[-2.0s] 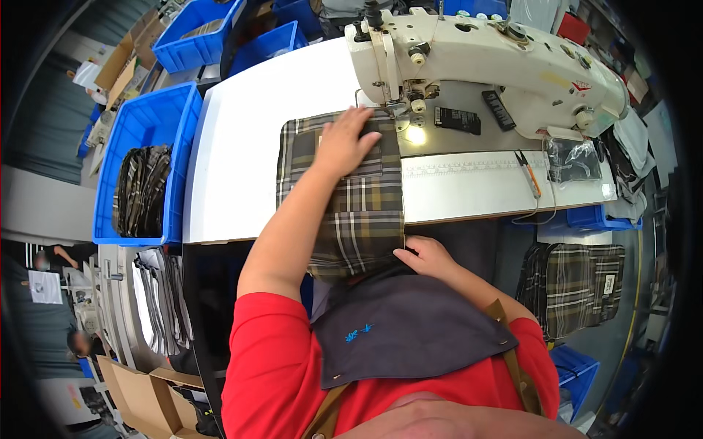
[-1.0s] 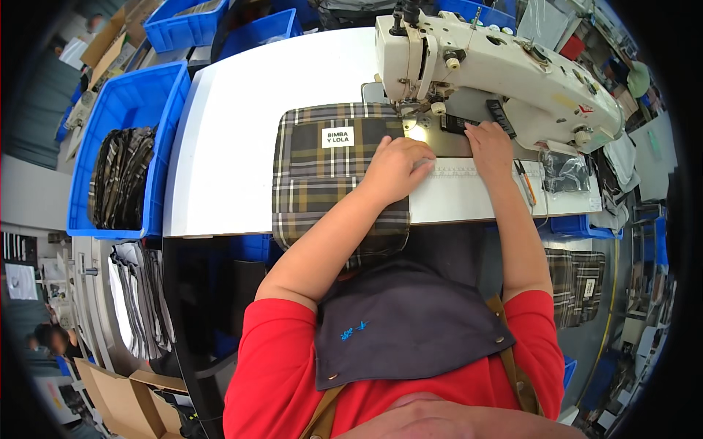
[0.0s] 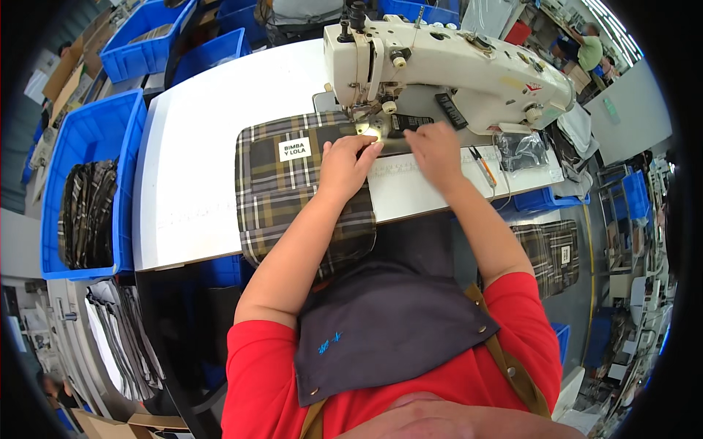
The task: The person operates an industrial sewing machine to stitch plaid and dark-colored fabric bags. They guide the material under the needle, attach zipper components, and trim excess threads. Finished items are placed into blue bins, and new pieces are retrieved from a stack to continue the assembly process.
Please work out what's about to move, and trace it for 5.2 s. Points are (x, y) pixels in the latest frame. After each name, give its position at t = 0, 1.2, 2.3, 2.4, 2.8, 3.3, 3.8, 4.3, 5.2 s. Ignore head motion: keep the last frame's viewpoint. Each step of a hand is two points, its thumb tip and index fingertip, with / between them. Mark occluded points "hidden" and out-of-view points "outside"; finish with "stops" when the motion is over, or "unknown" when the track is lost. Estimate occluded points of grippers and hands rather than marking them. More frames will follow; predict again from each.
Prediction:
black printed care label: (398, 145) (379, 151) (392, 171) (391, 171) (391, 170) (371, 160) (339, 145) stops
left hand: (377, 148)/(372, 146) (363, 146)/(365, 142) (376, 173)/(376, 162) (376, 173)/(376, 162) (390, 174)/(390, 163) (367, 158)/(363, 153) (339, 139)/(333, 139) (341, 140)/(333, 142) (343, 143)/(337, 141)
right hand: (411, 141)/(408, 135) (403, 168)/(395, 157) (405, 181)/(409, 176) (405, 182)/(409, 176) (404, 180)/(407, 176) (395, 185)/(398, 172) (355, 194)/(361, 175) (357, 198)/(353, 169) (365, 196)/(359, 154)

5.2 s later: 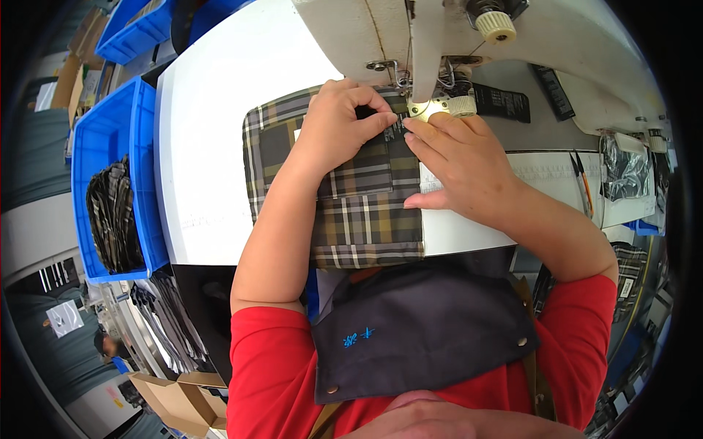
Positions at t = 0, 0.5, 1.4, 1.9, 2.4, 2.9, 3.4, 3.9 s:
plaid bag panel with white logo patch: (341, 184) (339, 185) (339, 177) (340, 177) (342, 177) (342, 177) (342, 177) (342, 165)
black printed care label: (389, 127) (392, 124) (398, 113) (401, 108) (405, 106) (407, 109) (403, 103) (393, 86)
left hand: (391, 119)/(382, 115) (392, 116)/(381, 112) (390, 139)/(398, 111) (392, 134)/(398, 109) (394, 130)/(398, 107) (395, 136)/(402, 112) (391, 132)/(398, 110) (388, 100)/(385, 83)
right hand: (419, 200)/(414, 141) (418, 198)/(418, 142) (414, 181)/(415, 124) (415, 177)/(413, 118) (475, 63)/(468, 88) (436, 116)/(445, 96) (418, 165)/(420, 119) (426, 162)/(417, 115)

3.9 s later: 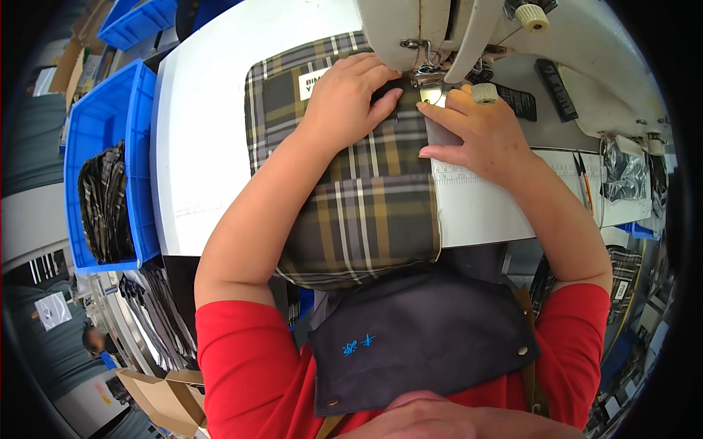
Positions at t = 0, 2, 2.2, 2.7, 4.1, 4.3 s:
plaid bag panel with white logo patch: (346, 156) (445, 244) (591, 320) (617, 328) stops
black printed care label: (402, 79) (382, 117) (536, 182) (590, 271) hidden hidden
plaid fabric panel with white strip: hidden hidden hidden hidden (98, 199) (110, 191)
left hand: (398, 91)/(396, 73) (311, 112)/(310, 112) (497, 229)/(489, 207) (543, 282)/(541, 258) (95, 203)/(93, 201) (87, 218)/(85, 220)
right hand: (434, 154)/(427, 107) (508, 259)/(508, 237) (619, 281)/(625, 270) (630, 246)/(629, 246) (479, 163)/(475, 152) (482, 161)/(479, 149)

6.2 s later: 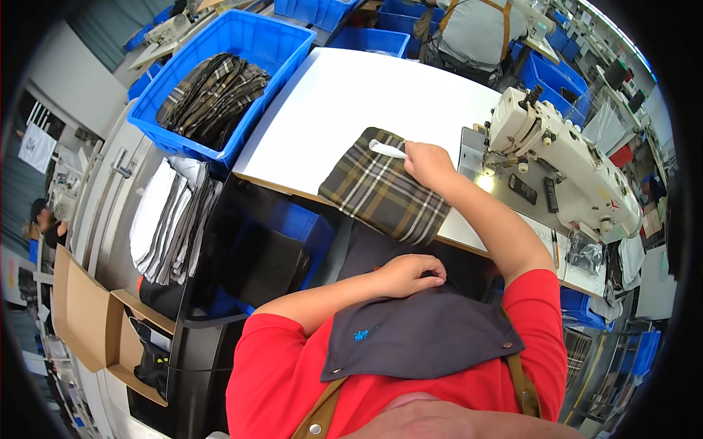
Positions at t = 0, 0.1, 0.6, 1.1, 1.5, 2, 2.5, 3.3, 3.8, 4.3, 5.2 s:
plaid fabric panel with white strip: (387, 189) (377, 183) (382, 121) (369, 169) (352, 171) (352, 171) (352, 171) (352, 171) (352, 171) (352, 171) hidden
dark lining panel with white backing: (152, 211) (152, 211) (152, 211) (152, 211) (152, 211) (152, 222) (124, 189) (416, 161) (415, 185) (390, 164) (382, 182)
left hand: (439, 283)/(442, 277) (449, 276)/(456, 261) (326, 130)/(329, 119) (286, 144)/(281, 133) (290, 165)/(284, 143) (178, 180)/(160, 173) (113, 175)/(111, 177) (339, 84)/(345, 83) (411, 242)/(419, 201) (272, 122)/(281, 116) (373, 184)/(367, 157)
right hand: (407, 160)/(412, 155) (401, 141)/(403, 142) (471, 107)/(461, 108) (435, 206)/(440, 181) (439, 206)/(441, 179) (448, 210)/(450, 183) (457, 210)/(460, 185) (462, 193)/(448, 180) (456, 194)/(445, 192) (467, 192)/(455, 183) (481, 220)/(475, 205)

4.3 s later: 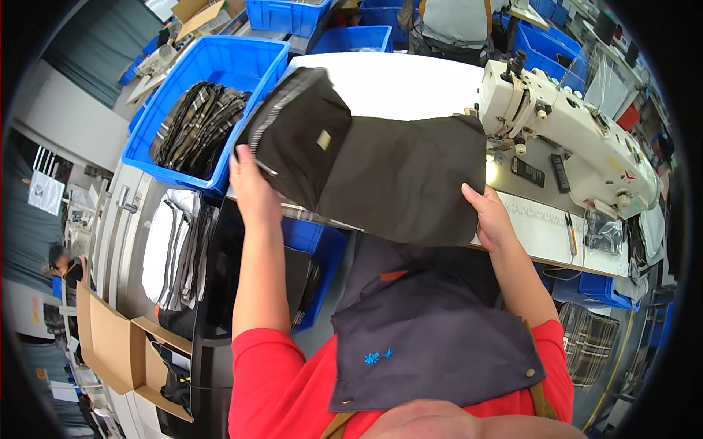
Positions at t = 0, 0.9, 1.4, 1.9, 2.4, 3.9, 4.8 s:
plaid fabric panel with white strip: (305, 213) hidden hidden hidden (434, 251) (442, 263) (452, 248)
dark lining panel with white backing: (368, 170) (375, 187) (372, 185) (395, 185) (398, 180) (401, 188) (405, 172)
left hand: (246, 147)/(257, 139) (365, 190)/(356, 163) (421, 150)/(420, 134) (454, 146)/(452, 144) (449, 153)/(443, 147) (452, 168)/(461, 159) (462, 158)/(470, 148)
right hand: (463, 185)/(451, 176) (487, 211)/(479, 196) (467, 219)/(466, 201) (454, 213)/(457, 192) (457, 218)/(460, 202) (466, 226)/(467, 202) (470, 220)/(475, 193)

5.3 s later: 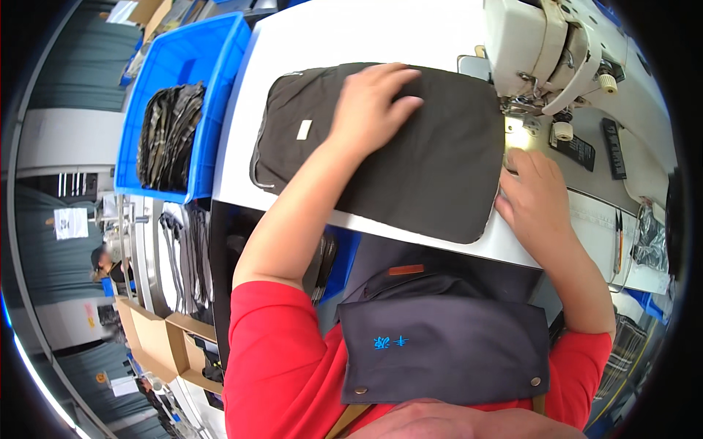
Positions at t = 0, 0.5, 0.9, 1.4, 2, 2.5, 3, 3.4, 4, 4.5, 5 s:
dark lining panel with white backing: (382, 148) (387, 143) (396, 146) (403, 151) (402, 150) (401, 148) (396, 145) (398, 125) (399, 92) (396, 73) (397, 75)
left hand: (413, 101)/(411, 73) (260, 155)/(252, 133) (372, 185)/(373, 152) (453, 229)/(466, 230) (453, 230)/(461, 234) (453, 230)/(463, 232) (464, 226)/(486, 201) (472, 200)/(492, 174) (483, 152)/(490, 125) (484, 117)/(481, 99) (479, 135)/(487, 123)
right hand: (502, 202)/(503, 174) (473, 230)/(485, 209) (469, 241)/(476, 228) (470, 255)/(469, 246) (484, 245)/(483, 237) (484, 246)/(484, 236) (489, 255)/(486, 237) (500, 231)/(495, 212) (513, 186)/(501, 161) (516, 152)/(505, 127) (510, 160)/(500, 142)

